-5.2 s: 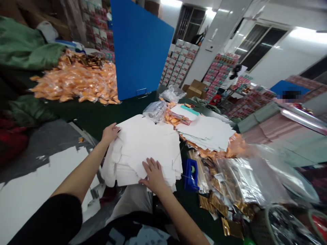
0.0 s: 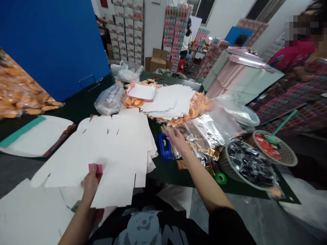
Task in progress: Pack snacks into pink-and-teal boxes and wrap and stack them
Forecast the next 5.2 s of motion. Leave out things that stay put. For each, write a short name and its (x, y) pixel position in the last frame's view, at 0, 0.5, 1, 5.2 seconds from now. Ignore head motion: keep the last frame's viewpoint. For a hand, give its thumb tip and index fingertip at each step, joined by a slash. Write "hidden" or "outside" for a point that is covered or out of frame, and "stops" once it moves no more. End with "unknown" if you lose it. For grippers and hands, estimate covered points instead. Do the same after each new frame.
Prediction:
white box blank with pink flaps: (100, 157) (102, 151) (105, 152) (110, 151)
stack of pale flat box blanks: (171, 101) (169, 96) (168, 94) (172, 95)
left hand: (95, 162)/(100, 173) (96, 162)/(102, 168) (97, 158)/(103, 166) (115, 149)/(112, 149)
right hand: (168, 130)/(169, 127) (166, 105)/(165, 106) (168, 99)/(168, 98) (128, 172)/(129, 159)

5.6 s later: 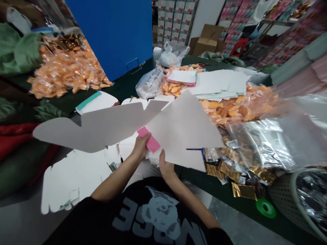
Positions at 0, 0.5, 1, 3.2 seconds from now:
white box blank with pink flaps: (146, 129) (145, 126) (154, 124) (159, 126)
left hand: (152, 134)/(149, 132) (157, 143)/(157, 142) (139, 125)/(137, 126) (143, 148)/(144, 149)

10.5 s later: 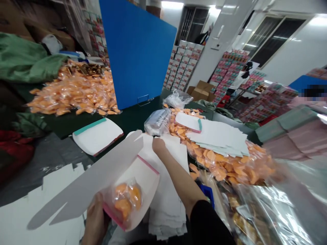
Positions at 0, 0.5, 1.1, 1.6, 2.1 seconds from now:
white box blank with pink flaps: hidden (118, 183) (118, 179) (118, 179) (123, 172)
clear packet of orange snacks: hidden (125, 195) (127, 191) (125, 193) (129, 189)
right hand: (155, 141)/(153, 141) (160, 124)/(159, 123) (165, 122)/(165, 120) (161, 128)/(161, 126) (170, 135)/(167, 129)

